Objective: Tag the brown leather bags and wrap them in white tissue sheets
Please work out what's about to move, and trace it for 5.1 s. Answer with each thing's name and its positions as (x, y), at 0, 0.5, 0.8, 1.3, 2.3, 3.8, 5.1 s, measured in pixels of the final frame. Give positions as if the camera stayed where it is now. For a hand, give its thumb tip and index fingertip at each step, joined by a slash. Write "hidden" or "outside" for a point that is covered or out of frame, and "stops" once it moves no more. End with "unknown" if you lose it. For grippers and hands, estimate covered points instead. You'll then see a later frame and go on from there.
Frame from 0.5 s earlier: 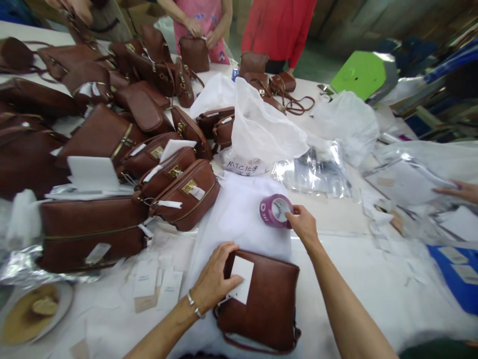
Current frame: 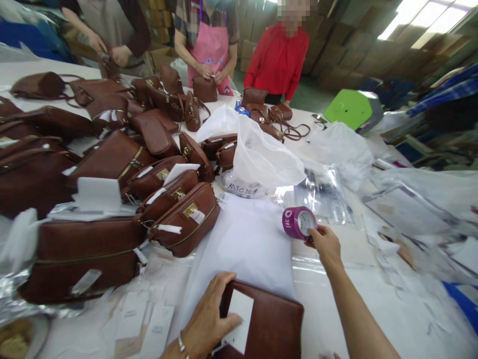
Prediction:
brown leather bag: (263, 324) (266, 317) (253, 320) (250, 312) (249, 321) (249, 321) (251, 317)
white paper tag: (239, 320) (237, 318) (226, 335) (223, 323) (201, 330) (201, 330) hidden
purple tape roll: (300, 222) (310, 223) stops
white tissue sheet: (250, 254) (250, 254) (250, 254) (250, 254) (246, 253) (241, 317) (234, 352)
left hand: (228, 319)/(234, 278) (226, 321)/(231, 279) (215, 340)/(221, 288) (207, 343)/(214, 292) (218, 261)/(217, 258) outside outside/(164, 356)
right hand: (308, 229)/(313, 228) (286, 278)/(286, 272) (281, 304)/(275, 298) (358, 318)/(358, 306) (266, 238)/(270, 225) outside outside/(238, 348)

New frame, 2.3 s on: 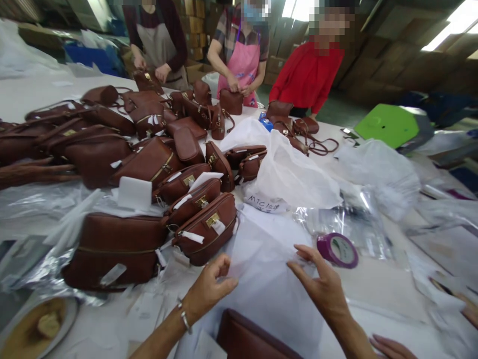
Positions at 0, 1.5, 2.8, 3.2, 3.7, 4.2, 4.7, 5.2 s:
brown leather bag: (254, 341) (254, 341) (261, 346) (265, 343) (267, 334) (266, 341) (260, 327) (265, 336)
white paper tag: (209, 348) (209, 348) hidden hidden hidden hidden (195, 337) outside
white tissue sheet: (265, 274) (256, 346) outside outside outside outside outside outside
left hand: (237, 278)/(235, 274) outside outside outside/(193, 345) outside/(211, 333) outside/(186, 345) outside outside
right hand: (290, 261)/(294, 247) outside outside outside outside outside outside outside

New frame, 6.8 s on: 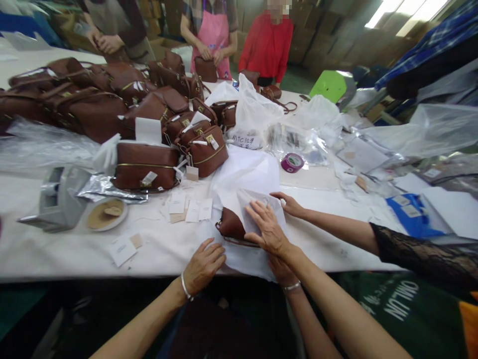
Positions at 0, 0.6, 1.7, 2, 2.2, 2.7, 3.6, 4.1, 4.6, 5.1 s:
brown leather bag: (245, 221) (242, 212) (244, 207) (243, 206) (244, 207) (245, 206) (244, 204) (242, 206) (242, 206) (250, 206)
white tissue sheet: (250, 214) (251, 208) (251, 200) (251, 199) (252, 199) (254, 197) (250, 193) (243, 194) (242, 198) (243, 201)
left hand: (222, 260)/(226, 260) (223, 263)/(226, 262) (204, 239)/(198, 241) (198, 242)/(197, 251) (192, 245)/(195, 244) (210, 247)/(211, 247) (208, 258)/(215, 254) (265, 189)/(267, 189) (237, 209)/(245, 195) (240, 217)/(242, 219)
right hand: (245, 235)/(246, 209) (245, 233)/(241, 218) (244, 228)/(240, 212) (244, 228)/(240, 211) (244, 228)/(240, 213) (245, 227)/(243, 213) (249, 220)/(241, 205) (248, 218)/(239, 203) (253, 224)/(247, 205) (246, 253)/(244, 246)

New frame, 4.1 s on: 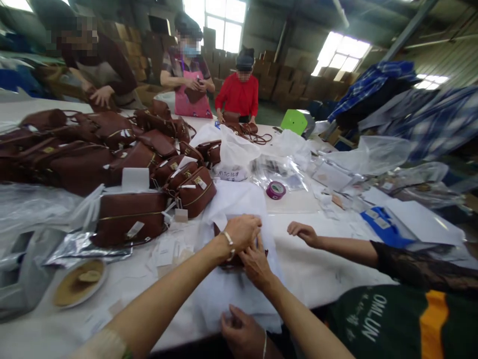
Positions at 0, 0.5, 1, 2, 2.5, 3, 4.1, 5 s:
left hand: (255, 229)/(257, 228) (231, 250)/(237, 233) (234, 260)/(237, 260) (224, 275)/(229, 266) (217, 249)/(217, 254) (211, 253)/(213, 257) (204, 251)/(202, 258) (203, 254)/(201, 260)
right hand: (243, 257)/(232, 244) (248, 265)/(240, 245) (245, 302)/(242, 293) (239, 255)/(236, 258) (258, 263)/(259, 253) (264, 257)/(261, 255) (256, 256)/(251, 252) (274, 257)/(273, 263)

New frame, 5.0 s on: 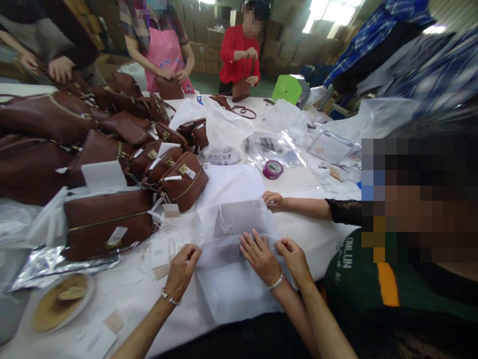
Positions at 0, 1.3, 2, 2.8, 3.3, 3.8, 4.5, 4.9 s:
white tissue sheet: (235, 232) (233, 231) (234, 231) (234, 231) (238, 230) (237, 230) (242, 265) (244, 271)
left hand: (200, 251)/(199, 257) (207, 237)/(206, 242) (213, 235)/(213, 237) (208, 235)/(211, 243) (209, 240)/(205, 229) (212, 239)/(214, 239) (239, 259)/(245, 239) (238, 249)/(251, 239)

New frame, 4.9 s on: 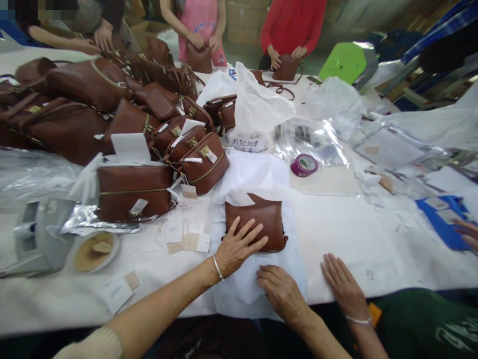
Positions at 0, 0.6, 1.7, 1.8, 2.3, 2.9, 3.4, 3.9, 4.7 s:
white tissue sheet: (252, 269) (263, 256) (258, 202) (258, 202) (251, 208) (251, 215) (246, 214) (248, 216) (249, 218)
left hand: (251, 246)/(267, 240) (253, 250)/(264, 236) (220, 209)/(216, 195) (222, 202)/(222, 185) (216, 233)/(211, 236) (261, 240)/(269, 217) (238, 232)/(237, 221) (256, 231)/(256, 220) (255, 251)/(258, 252)
right hand: (265, 283)/(255, 283) (273, 196)/(279, 178) (256, 221)/(258, 228) (257, 221)/(258, 228) (267, 226)/(264, 233) (269, 207)/(266, 196) (253, 221)/(258, 197) (263, 216)/(262, 198) (267, 247)/(254, 243)

